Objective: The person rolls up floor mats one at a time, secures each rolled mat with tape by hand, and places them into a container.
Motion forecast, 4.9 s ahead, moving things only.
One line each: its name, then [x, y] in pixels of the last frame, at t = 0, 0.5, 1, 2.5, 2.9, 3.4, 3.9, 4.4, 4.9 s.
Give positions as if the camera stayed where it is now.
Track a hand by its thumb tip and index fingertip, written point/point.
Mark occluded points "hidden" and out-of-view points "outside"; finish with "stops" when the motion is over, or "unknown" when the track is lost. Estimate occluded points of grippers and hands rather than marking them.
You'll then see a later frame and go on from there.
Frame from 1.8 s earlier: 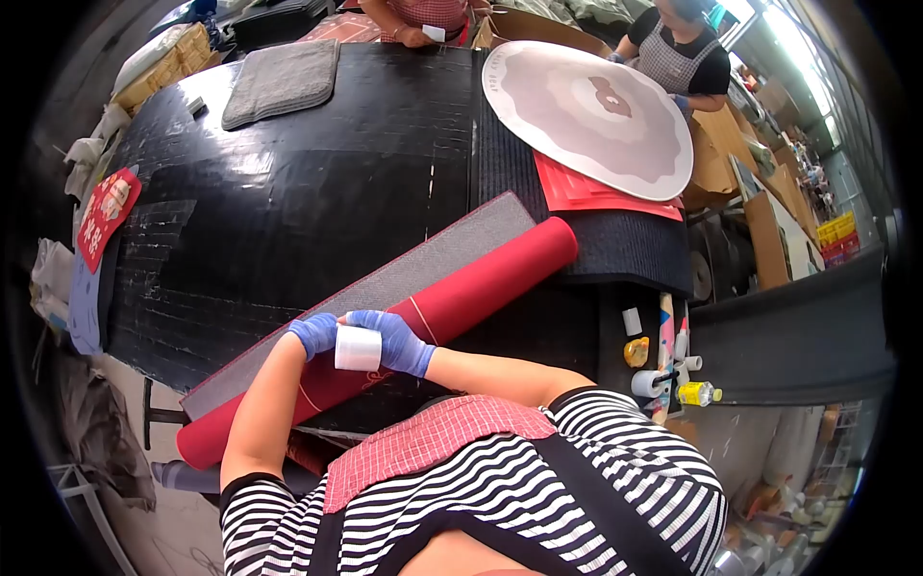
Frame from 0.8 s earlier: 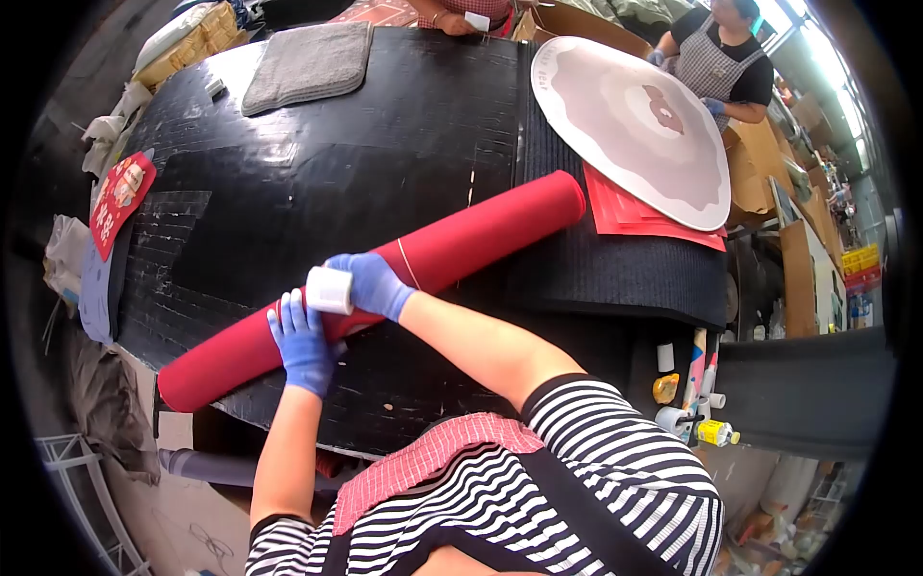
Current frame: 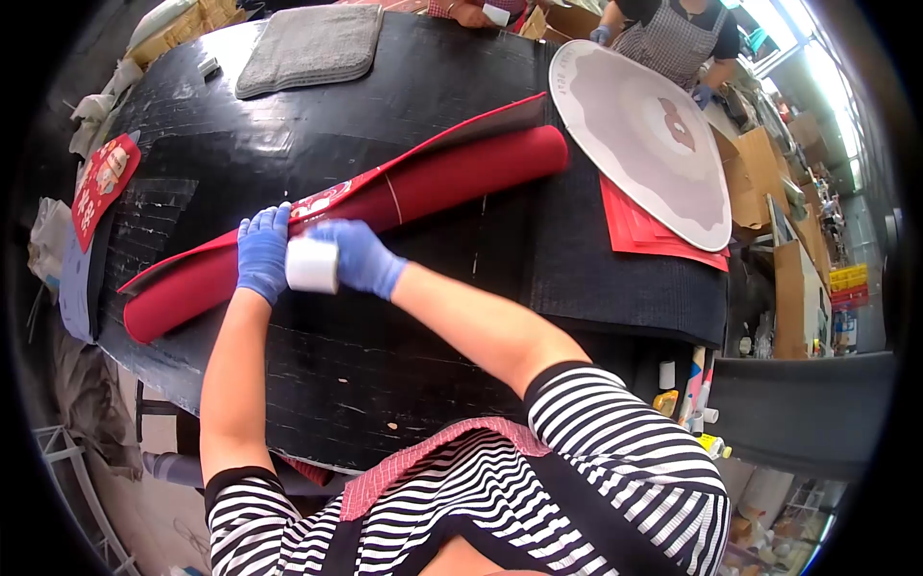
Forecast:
red floor mat: [339, 213] [426, 360] [389, 265] [389, 337] [381, 345] [372, 340] [362, 325] [358, 333] [404, 445]
roll of clear tape: [312, 265] [420, 423] [368, 320] [361, 297] [435, 403] [371, 270] [451, 385] [474, 267] [379, 441]
left hand: [303, 254]/[285, 207] [383, 399]/[364, 342] [345, 305]/[323, 246] [375, 381]/[346, 331] [367, 358]/[350, 320] [379, 360]/[341, 308] [368, 347]/[336, 292] [273, 427]/[233, 374] [381, 493]/[371, 460]
right hand: [310, 261]/[299, 248] [405, 412]/[399, 402] [364, 303]/[356, 296] [365, 325]/[360, 298] [424, 363]/[407, 371] [364, 280]/[352, 263] [443, 388]/[432, 375] [476, 269]/[457, 273] [371, 434]/[348, 417]

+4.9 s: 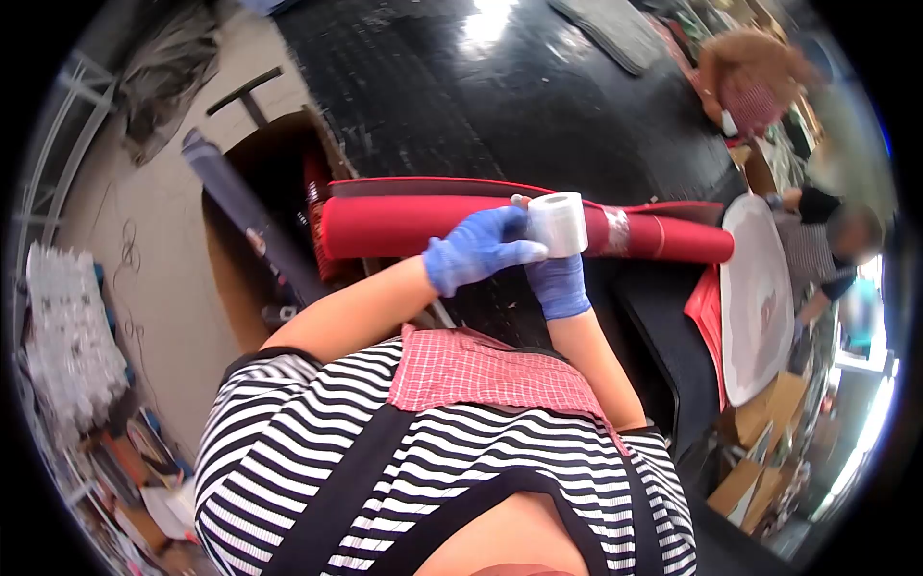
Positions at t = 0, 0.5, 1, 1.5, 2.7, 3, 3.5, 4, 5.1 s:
red floor mat: [594, 230] [546, 219] [535, 233] [526, 206] [538, 194] [521, 177] [541, 234] [527, 183] [509, 183]
roll of clear tape: [557, 225] [449, 192] [427, 257] [422, 186] [423, 279] [379, 170] [435, 324] [390, 261] [502, 273]
left hand: [534, 252]/[534, 233] [375, 177]/[377, 174] [402, 204]/[397, 206] [392, 197]/[394, 181] [403, 252]/[393, 199] [376, 248]/[368, 183] [404, 316]/[400, 274] [383, 264]/[374, 218] [377, 280]/[369, 219]
right hand: [544, 221]/[533, 201] [440, 194]/[433, 182] [412, 249]/[410, 239] [420, 185]/[414, 183] [411, 250]/[406, 245] [377, 181]/[375, 163] [421, 317]/[413, 294] [386, 255]/[376, 233] [494, 289]/[480, 279]

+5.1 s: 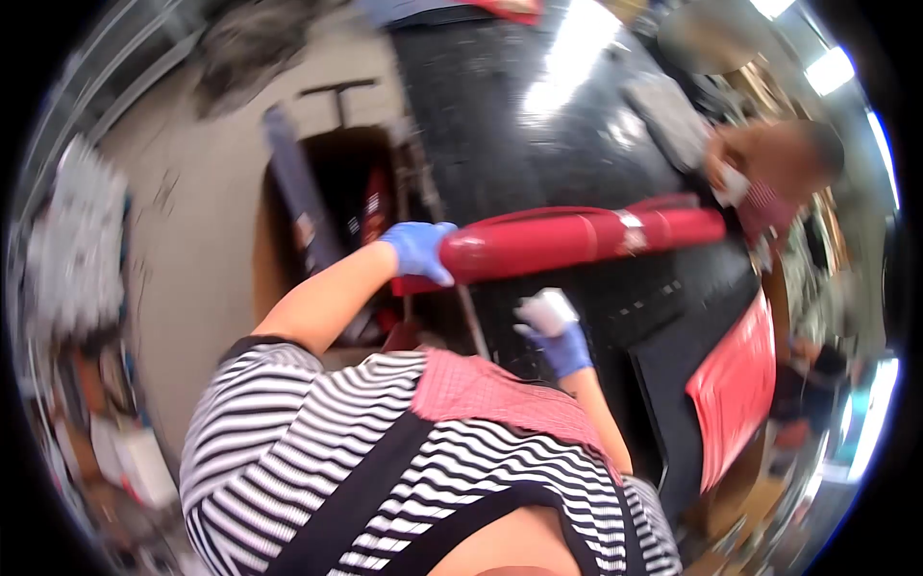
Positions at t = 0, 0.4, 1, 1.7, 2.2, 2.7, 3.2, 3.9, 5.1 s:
red floor mat: [562, 240] [504, 278] [335, 191] [307, 180] stops
roll of clear tape: [548, 311] [563, 297] [489, 272] [601, 489] [609, 474] [621, 463] stops
left hand: [442, 287]/[446, 234] [372, 377]/[359, 319] [349, 343]/[320, 322] [445, 280]/[442, 253] [509, 283]/[516, 262] [521, 269]/[524, 245] [522, 269]/[528, 245] [523, 270]/[528, 245] [537, 258]/[544, 237]
right hand: [538, 324]/[526, 313] [558, 292]/[539, 282] [468, 281]/[460, 266] [601, 488]/[592, 496] [609, 473]/[598, 483] [668, 422]/[663, 421] [659, 247]/[656, 245] [672, 385]/[668, 380] [672, 381]/[672, 377]

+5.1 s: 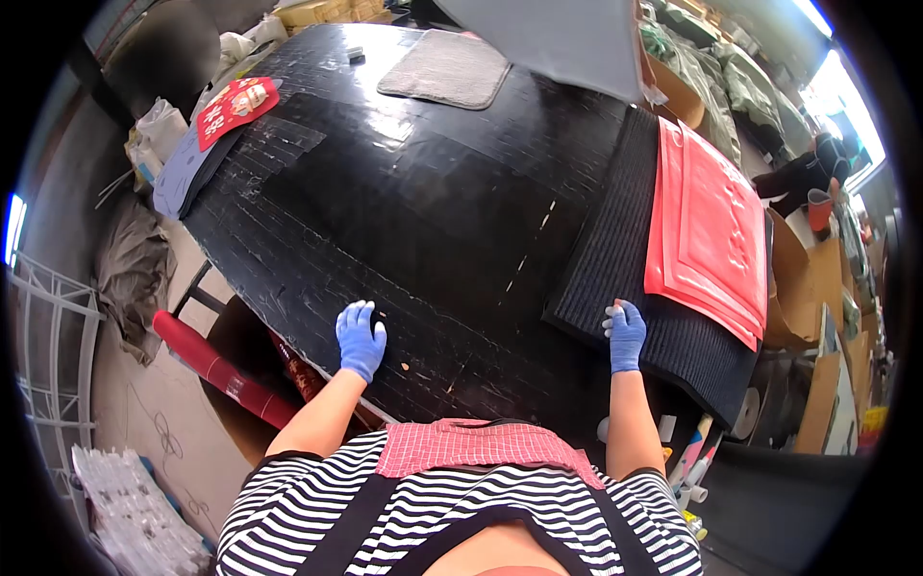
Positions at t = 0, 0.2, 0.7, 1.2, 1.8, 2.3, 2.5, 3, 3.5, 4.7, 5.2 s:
grey plush mat with pale backing: [555, 36] [555, 36] [552, 213] [475, 250] [418, 271] [417, 272] [417, 271] [416, 272] [408, 297] stops
grey plush mat with pale backing: hidden hidden hidden hidden hidden hidden hidden [425, 265] [406, 158] stops
left hand: [379, 324]/[369, 302] [389, 258]/[379, 239] [491, 257]/[472, 253] [389, 301]/[395, 292] [344, 343]/[334, 327] [343, 345]/[329, 324] [342, 346]/[328, 324] [344, 331]/[333, 319] [388, 394]/[382, 371] [399, 400]/[400, 389] [378, 400]/[381, 389]
right hand: [617, 307]/[616, 301] [631, 303]/[631, 295] [648, 285]/[637, 290] [556, 344]/[554, 344] [529, 353]/[526, 353] [525, 352]/[525, 352] [525, 351]/[524, 352] [513, 348]/[524, 340] [517, 364]/[515, 363] [460, 393]/[454, 380] [487, 383]/[488, 377]

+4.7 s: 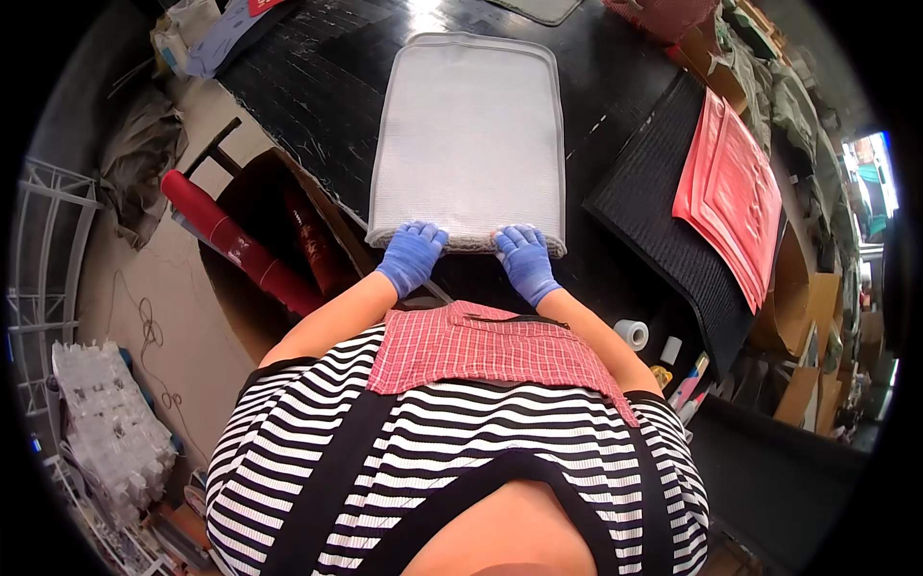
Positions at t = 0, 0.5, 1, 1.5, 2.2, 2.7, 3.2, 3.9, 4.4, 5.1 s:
grey plush mat with pale backing: [469, 147] [471, 153] [472, 153] [475, 153] [462, 153] [470, 180] [472, 165] [481, 115] [476, 191] [486, 114]
left hand: [435, 251]/[438, 239] [411, 250]/[415, 239] [411, 236]/[415, 228] [413, 249]/[413, 231] [417, 224]/[414, 209] [425, 205]/[426, 187] [445, 173]/[437, 164] [478, 105]/[471, 86] [465, 216]/[466, 179] [471, 136]/[476, 101]
right hand: [499, 253]/[496, 238] [524, 252]/[525, 246] [528, 238]/[532, 233] [526, 249]/[530, 239] [523, 230]/[528, 219] [526, 197]/[527, 195] [504, 175]/[506, 169] [492, 135]/[493, 111] [492, 210]/[487, 190] [495, 108]/[502, 99]

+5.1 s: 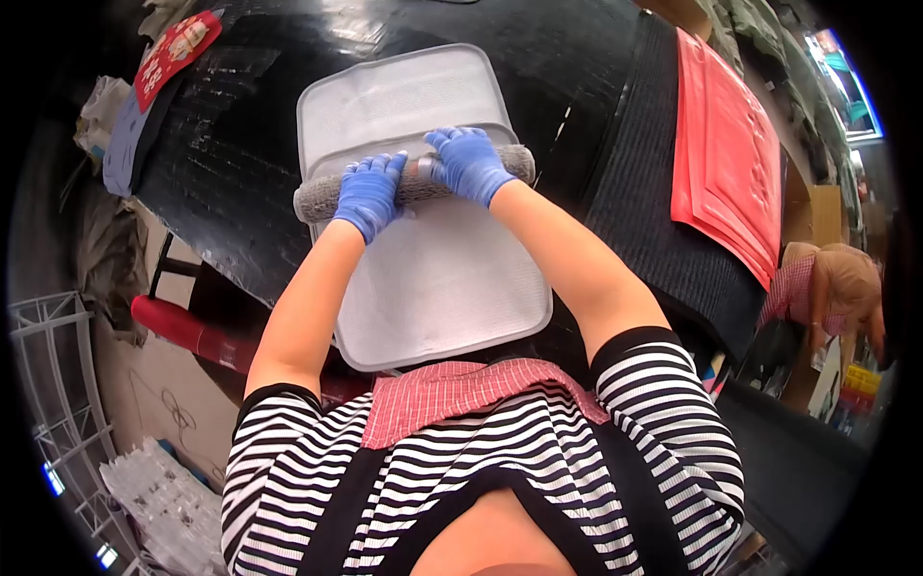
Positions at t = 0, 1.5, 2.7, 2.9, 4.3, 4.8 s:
roll of clear tape: hidden [485, 277] [470, 298] [458, 223] [468, 310] [490, 378]
grey plush mat with pale backing: [415, 180] [477, 339] [446, 276] [446, 252] [446, 299] [506, 331]
left hand: [407, 206]/[400, 156] [492, 329]/[471, 294] [442, 274]/[429, 248] [448, 264]/[423, 234] [445, 325]/[426, 286] [459, 371]/[451, 338]
right hand: [425, 162]/[432, 140] [484, 269]/[482, 258] [468, 274]/[457, 268] [451, 224]/[446, 215] [469, 294]/[457, 294] [484, 359]/[471, 354]

